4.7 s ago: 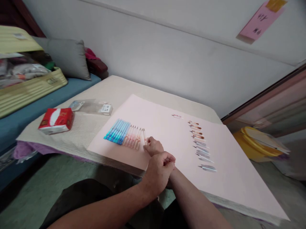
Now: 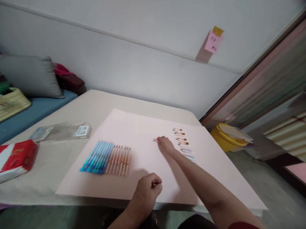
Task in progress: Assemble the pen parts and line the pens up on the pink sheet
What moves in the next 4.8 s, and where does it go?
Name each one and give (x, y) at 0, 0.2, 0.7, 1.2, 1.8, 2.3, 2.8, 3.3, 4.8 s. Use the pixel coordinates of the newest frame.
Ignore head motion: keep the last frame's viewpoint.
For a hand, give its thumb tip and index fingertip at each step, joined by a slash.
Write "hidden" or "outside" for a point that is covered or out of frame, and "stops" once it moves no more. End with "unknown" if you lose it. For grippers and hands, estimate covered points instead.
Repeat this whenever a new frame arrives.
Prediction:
pink pen barrel: (157, 139) (154, 155) (157, 167) (162, 165) (161, 167) (163, 169) (166, 172) stops
pink pen tip section: hidden hidden (153, 165) (154, 165) hidden hidden (142, 170) (130, 159) (137, 163)
thin pen refill: (155, 140) (152, 157) (154, 166) (158, 165) (156, 166) (154, 166) (160, 168) (151, 173) (150, 177)
left hand: (161, 186)/(163, 186) (163, 196)/(165, 197) (159, 198)/(159, 198) (159, 186)/(156, 185) (157, 186)/(155, 184) (152, 178)/(151, 179) (144, 170)/(144, 170) (132, 161)/(132, 161) (146, 167)/(145, 171)
right hand: (159, 141)/(158, 141) (157, 156)/(155, 154) (159, 168)/(158, 164) (164, 167)/(162, 165) (159, 168)/(158, 166) (153, 174)/(152, 173) (168, 168)/(167, 169) (159, 177)/(158, 179) (154, 180)/(154, 183)

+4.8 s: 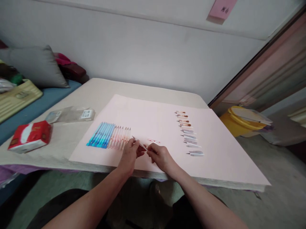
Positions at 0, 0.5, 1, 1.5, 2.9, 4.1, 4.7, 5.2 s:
pink pen barrel: (154, 141) (153, 141) (147, 145) (148, 146) (144, 145) (137, 146) stops
pink pen tip section: (135, 140) (128, 137) (122, 136) (124, 136) (131, 138) (128, 136) stops
thin pen refill: (142, 146) (137, 142) (134, 140) (136, 141) (137, 142) hidden hidden hidden
left hand: (141, 141)/(141, 144) (134, 137)/(133, 139) (128, 135)/(126, 136) (130, 135)/(128, 138) (134, 136)/(134, 139) (132, 134)/(130, 131) (131, 134)/(128, 130) (132, 135)/(127, 130)
right hand: (149, 152)/(149, 154) (159, 141)/(159, 142) (150, 146)/(151, 148) (150, 147)/(152, 150) (147, 149)/(147, 147) (142, 149)/(143, 153) stops

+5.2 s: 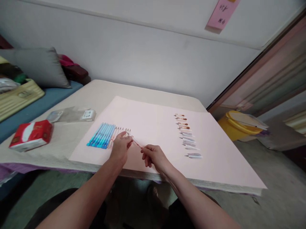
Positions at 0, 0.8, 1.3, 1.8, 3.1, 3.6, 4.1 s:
pink pen barrel: (137, 144) (135, 147) (125, 140) (116, 143) (138, 140) stops
left hand: (132, 136)/(128, 131) (133, 137)/(128, 132) (145, 148)/(145, 145) (154, 163)/(156, 160) (156, 163)/(156, 161) (160, 168)/(159, 167) (157, 168)/(156, 167)
right hand: (142, 149)/(143, 153) (139, 152)/(138, 156) (135, 148)/(134, 149) (132, 147)/(130, 147) unknown

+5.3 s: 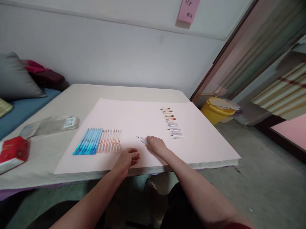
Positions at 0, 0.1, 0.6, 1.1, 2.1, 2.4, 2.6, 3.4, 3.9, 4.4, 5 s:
grey pen barrel: (145, 140) (145, 140) (144, 139) (144, 139) (144, 139) (144, 139) (144, 139) (144, 139) (145, 139) (137, 143) (136, 143)
grey pen tip section: (144, 142) (142, 143) (142, 143) (130, 146) (120, 140) (120, 139) (121, 139) (124, 141) (115, 137) (111, 137) (112, 137)
white pen refill: (140, 139) (140, 139) (140, 139) (142, 140) (139, 138) (132, 144) (131, 144) (132, 146) (125, 141) (123, 140) (122, 140)
left hand: (140, 153)/(138, 151) (140, 153)/(138, 151) (140, 152)/(139, 152) (130, 143)/(129, 143) (121, 138)/(120, 138) (119, 137)/(119, 137) (119, 136)/(119, 136) (130, 141)/(128, 142) (120, 137)/(118, 139) (116, 135)/(114, 137) (118, 136)/(116, 137)
right hand: (148, 145)/(148, 141) (149, 144)/(149, 140) (147, 147)/(146, 145) (147, 143)/(148, 144) (146, 143)/(146, 143) (141, 148)/(141, 151) (141, 148)/(141, 152) (135, 149)/(138, 150) (150, 140)/(150, 140) (141, 145)/(143, 146) (141, 145)/(143, 147)

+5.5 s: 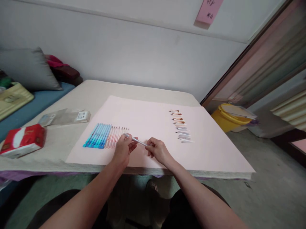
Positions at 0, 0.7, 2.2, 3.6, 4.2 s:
left hand: (133, 135)/(131, 137) (133, 135)/(131, 137) (134, 135)/(133, 137) (133, 135)/(127, 130) (133, 136)/(127, 128)
right hand: (146, 147)/(147, 147) (145, 147)/(146, 147) (144, 145)/(145, 147) (143, 144)/(141, 150) (143, 145)/(142, 151)

